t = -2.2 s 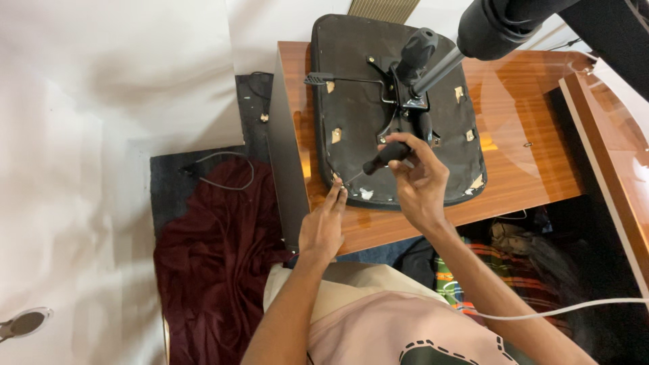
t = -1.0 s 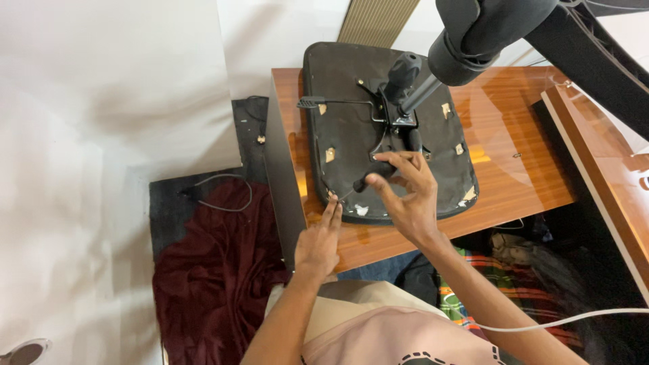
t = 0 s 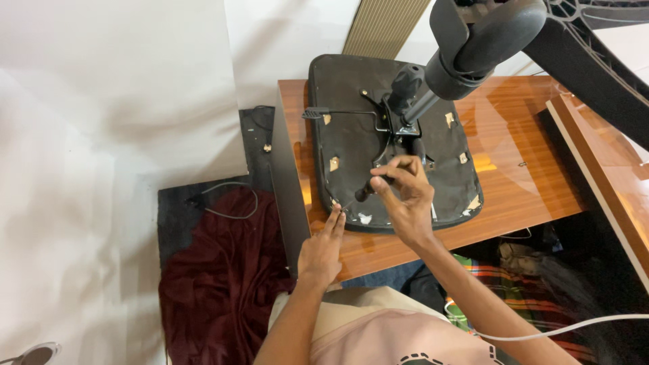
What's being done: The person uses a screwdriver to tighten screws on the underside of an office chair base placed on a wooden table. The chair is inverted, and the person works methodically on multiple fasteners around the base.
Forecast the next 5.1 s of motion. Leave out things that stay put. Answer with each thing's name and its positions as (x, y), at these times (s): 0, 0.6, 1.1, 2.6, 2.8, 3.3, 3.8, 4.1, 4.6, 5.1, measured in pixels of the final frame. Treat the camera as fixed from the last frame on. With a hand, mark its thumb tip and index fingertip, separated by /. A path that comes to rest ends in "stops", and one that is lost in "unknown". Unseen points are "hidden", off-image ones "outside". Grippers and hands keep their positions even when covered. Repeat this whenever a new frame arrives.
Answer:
left hand: (328, 259)/(340, 212) (326, 257)/(338, 213) (332, 251)/(341, 214) (370, 204)/(367, 192) (358, 205)/(364, 199) (375, 201)/(369, 189) (367, 202)/(364, 191) (374, 205)/(365, 188) (371, 201)/(357, 175) (373, 200)/(358, 177)
right hand: (372, 179)/(373, 170) (382, 180)/(382, 164) (381, 180)/(382, 165) (388, 178)/(375, 178) (373, 186)/(371, 177) (385, 177)/(374, 160) (385, 172)/(370, 168) (383, 176)/(375, 164) (380, 178)/(371, 170) (381, 183)/(371, 171)

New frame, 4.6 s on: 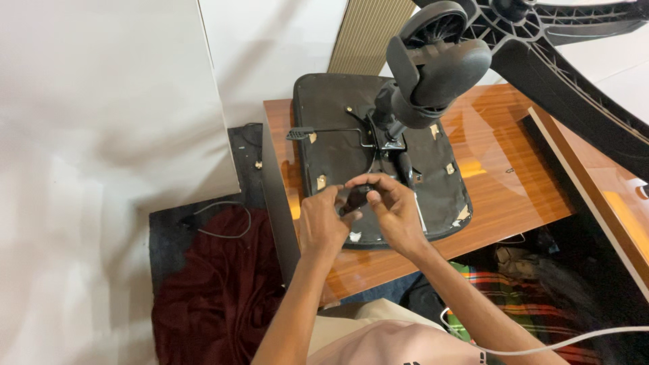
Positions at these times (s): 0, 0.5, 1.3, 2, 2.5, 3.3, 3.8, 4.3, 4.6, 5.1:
left hand: (358, 215)/(343, 190) (359, 215)/(344, 192) (362, 216)/(344, 201) (360, 214)/(347, 188) (358, 216)/(345, 180) (360, 209)/(351, 173) (359, 209)/(352, 180) (360, 215)/(346, 184) (355, 215)/(346, 169) (354, 218)/(346, 177)

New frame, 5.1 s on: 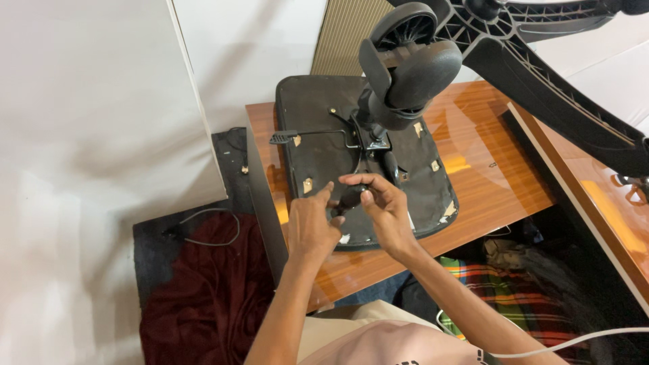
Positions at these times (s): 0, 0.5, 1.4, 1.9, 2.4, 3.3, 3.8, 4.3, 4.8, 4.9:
left hand: (341, 221)/(332, 180) (345, 218)/(324, 167) (351, 217)/(329, 174) (347, 218)/(329, 181) (351, 219)/(334, 172) (343, 217)/(334, 178) (348, 221)/(327, 185) (350, 215)/(330, 174) (352, 216)/(345, 192) (358, 222)/(344, 176)
right hand: (357, 192)/(348, 182) (362, 186)/(348, 184) (356, 187)/(345, 181) (352, 192)/(345, 176) (358, 184)/(348, 175) (362, 180)/(348, 170) (351, 187)/(345, 175) (358, 189)/(347, 170) (341, 197)/(341, 181) (351, 197)/(346, 174)

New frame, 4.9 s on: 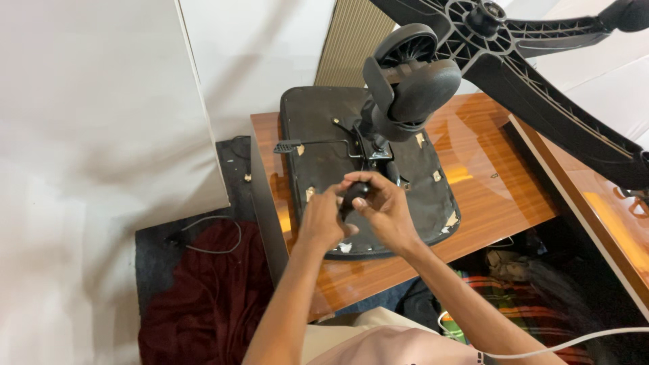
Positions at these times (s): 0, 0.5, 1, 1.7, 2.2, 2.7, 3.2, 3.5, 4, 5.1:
black-handled screwdriver: (350, 200) (341, 212) (346, 208) (346, 206) (347, 204) (348, 200) (357, 200) (355, 202) (349, 201) (344, 210)
left hand: (359, 227)/(345, 181) (279, 214)/(286, 215) (349, 224)/(342, 210) (349, 229)/(333, 217) (352, 227)/(336, 194) (349, 218)/(342, 203) (357, 222)/(345, 211) (356, 220)/(349, 203) (354, 219)/(348, 202) (346, 226)/(332, 217)
right hand: (352, 202)/(347, 179) (348, 202)/(346, 184) (354, 197)/(348, 182) (355, 197)/(348, 182) (357, 197)/(350, 178) (357, 192)/(348, 178) (362, 202)/(358, 182) (373, 207)/(358, 183) (362, 201)/(351, 178) (353, 208)/(344, 187)

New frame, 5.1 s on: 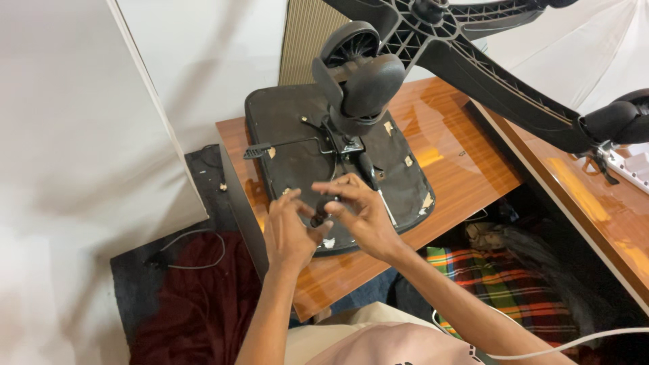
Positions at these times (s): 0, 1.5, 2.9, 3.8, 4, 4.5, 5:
left hand: (326, 228)/(311, 221) (328, 223)/(317, 209) (333, 230)/(317, 216) (330, 234)/(317, 221) (323, 241)/(312, 218) (306, 243)/(308, 238) (310, 241)/(305, 238)

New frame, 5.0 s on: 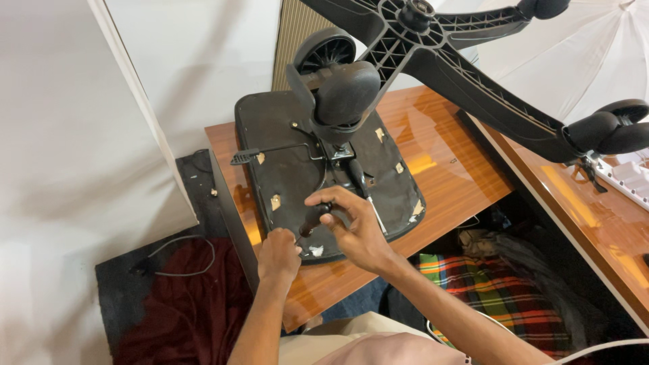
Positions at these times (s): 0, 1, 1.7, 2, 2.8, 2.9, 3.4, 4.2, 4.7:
right hand: (325, 222)/(310, 203) (296, 238)/(303, 198) (296, 242)/(302, 207) (288, 244)/(304, 205) (295, 233)/(307, 197) (289, 233)/(304, 195) (292, 237)/(311, 195) (295, 241)/(308, 203) (291, 234)/(305, 189)

